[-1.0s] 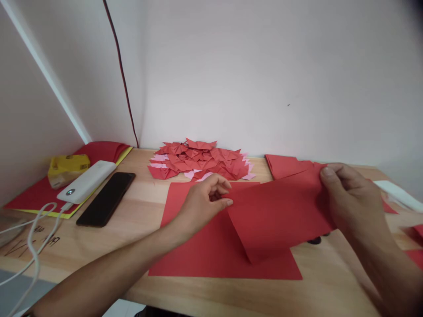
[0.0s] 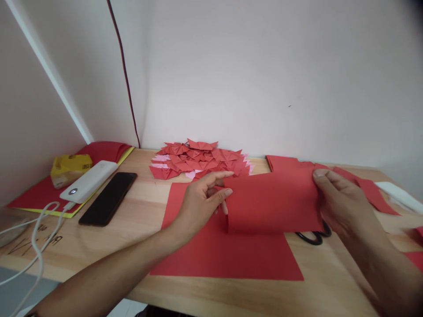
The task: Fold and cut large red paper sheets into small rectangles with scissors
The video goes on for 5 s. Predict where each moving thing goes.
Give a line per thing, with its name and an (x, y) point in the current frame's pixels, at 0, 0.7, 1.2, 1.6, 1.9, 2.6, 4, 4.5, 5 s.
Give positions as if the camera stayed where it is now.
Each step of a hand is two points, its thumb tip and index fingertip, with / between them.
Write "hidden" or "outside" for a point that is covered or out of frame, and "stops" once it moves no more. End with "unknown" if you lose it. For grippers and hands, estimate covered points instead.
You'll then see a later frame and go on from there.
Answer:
folded red paper sheet: (274, 203) (271, 198) (270, 197) (269, 196) (270, 196) (258, 187) (222, 221) (223, 212) (220, 205)
left hand: (230, 191)/(232, 174) (228, 188)/(232, 187) (225, 183)/(221, 190) (223, 183)/(219, 190) (223, 182)/(218, 189) (205, 181)/(210, 175) (198, 251)/(222, 241) (218, 256)/(240, 251) (224, 259)/(238, 257)

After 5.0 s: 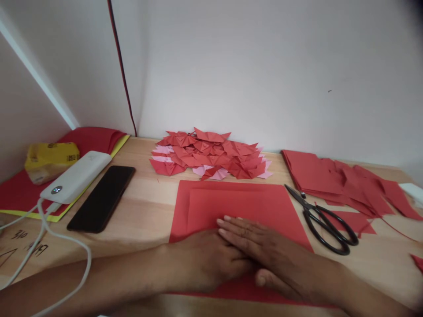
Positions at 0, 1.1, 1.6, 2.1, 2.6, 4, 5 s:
folded red paper sheet: (237, 210) (233, 203) (241, 214) (239, 218) (234, 219) (239, 221) (241, 224)
right hand: (254, 292)/(224, 234) (227, 257)/(198, 227) (208, 226)/(190, 202) (208, 234)/(197, 203) (254, 221)/(245, 193) (252, 235)/(250, 208) (251, 236)/(250, 211)

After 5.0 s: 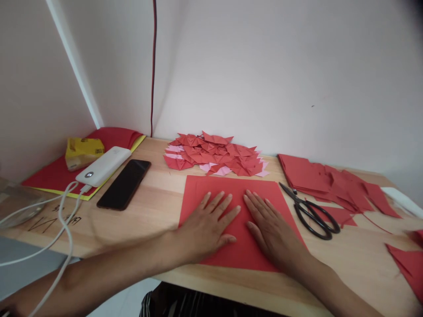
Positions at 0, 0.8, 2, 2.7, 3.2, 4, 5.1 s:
folded red paper sheet: (241, 210) (247, 208) (234, 213) (230, 220) (230, 213) (231, 214) (233, 210)
left hand: (237, 241)/(239, 209) (205, 216)/(206, 192) (217, 202)/(221, 184) (214, 202)/(216, 186) stops
right hand: (249, 221)/(248, 197) (201, 221)/(203, 190) (240, 205)/(239, 184) (226, 205)/(222, 188) (235, 201)/(240, 187) (235, 202)/(238, 182) (245, 202)/(250, 185)

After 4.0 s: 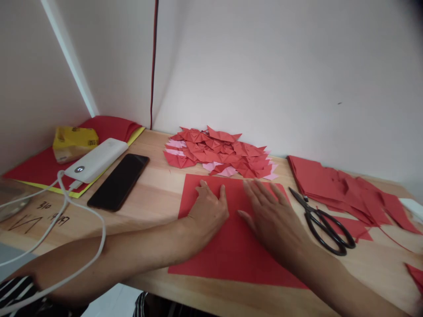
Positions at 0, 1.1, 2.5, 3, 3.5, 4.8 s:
left hand: (216, 203)/(222, 187) (219, 203)/(220, 186) (219, 203)/(220, 185) (213, 197)/(225, 183) (216, 195)/(217, 184) (231, 217)/(232, 190)
right hand: (242, 208)/(245, 186) (252, 209)/(258, 189) (230, 211)/(233, 189) (235, 205)/(238, 189) (238, 204)/(243, 187) (224, 219)/(225, 187)

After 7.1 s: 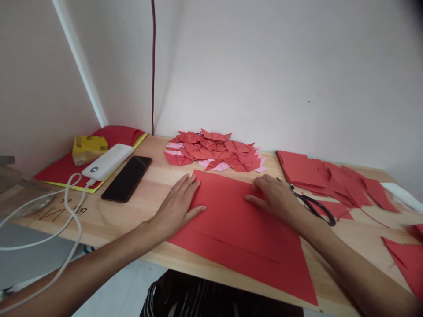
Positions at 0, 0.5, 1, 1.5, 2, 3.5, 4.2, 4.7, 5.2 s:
folded red paper sheet: (233, 218) (231, 221) (272, 179) (270, 177) (264, 174) (260, 173) (256, 177) (259, 181) (249, 179)
large flat red paper sheet: (241, 262) (258, 232) stops
left hand: (204, 206)/(201, 184) (202, 194)/(202, 186) (234, 181)/(233, 172) (237, 181)/(239, 173) (232, 175)/(232, 162) (264, 199)/(257, 175) (266, 207)/(258, 174) (265, 209)/(259, 177) (247, 180)/(228, 150)
right hand: (249, 195)/(256, 193) (252, 193)/(264, 200) (301, 165)/(294, 167) (299, 166)/(302, 177) (292, 169)/(296, 180) (284, 171)/(280, 175) (273, 176)/(266, 177) (269, 177)/(263, 179) (278, 174)/(270, 177)

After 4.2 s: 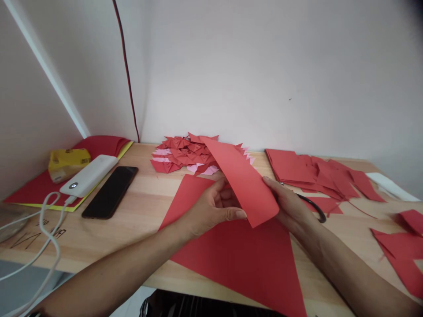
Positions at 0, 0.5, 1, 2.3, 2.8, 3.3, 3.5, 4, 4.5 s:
folded red paper sheet: (243, 180) (246, 185) (236, 184) (232, 178) (227, 173) (225, 171) (226, 170) (225, 172) (229, 176)
black scissors: (309, 204) (309, 204) (309, 204) (298, 207) (301, 222) (308, 253) (312, 253) (301, 256) (306, 239)
left hand: (251, 214)/(244, 178) (250, 217)/(245, 181) (232, 186)/(213, 155) (219, 174)/(218, 164) (215, 173)/(213, 160) (214, 173)/(212, 159) (214, 172)/(211, 159) (214, 173)/(211, 160) (217, 175)/(216, 162)
right hand: (262, 177)/(255, 179) (257, 179)/(251, 182) (266, 176)/(258, 179) (301, 211)/(302, 209) unknown

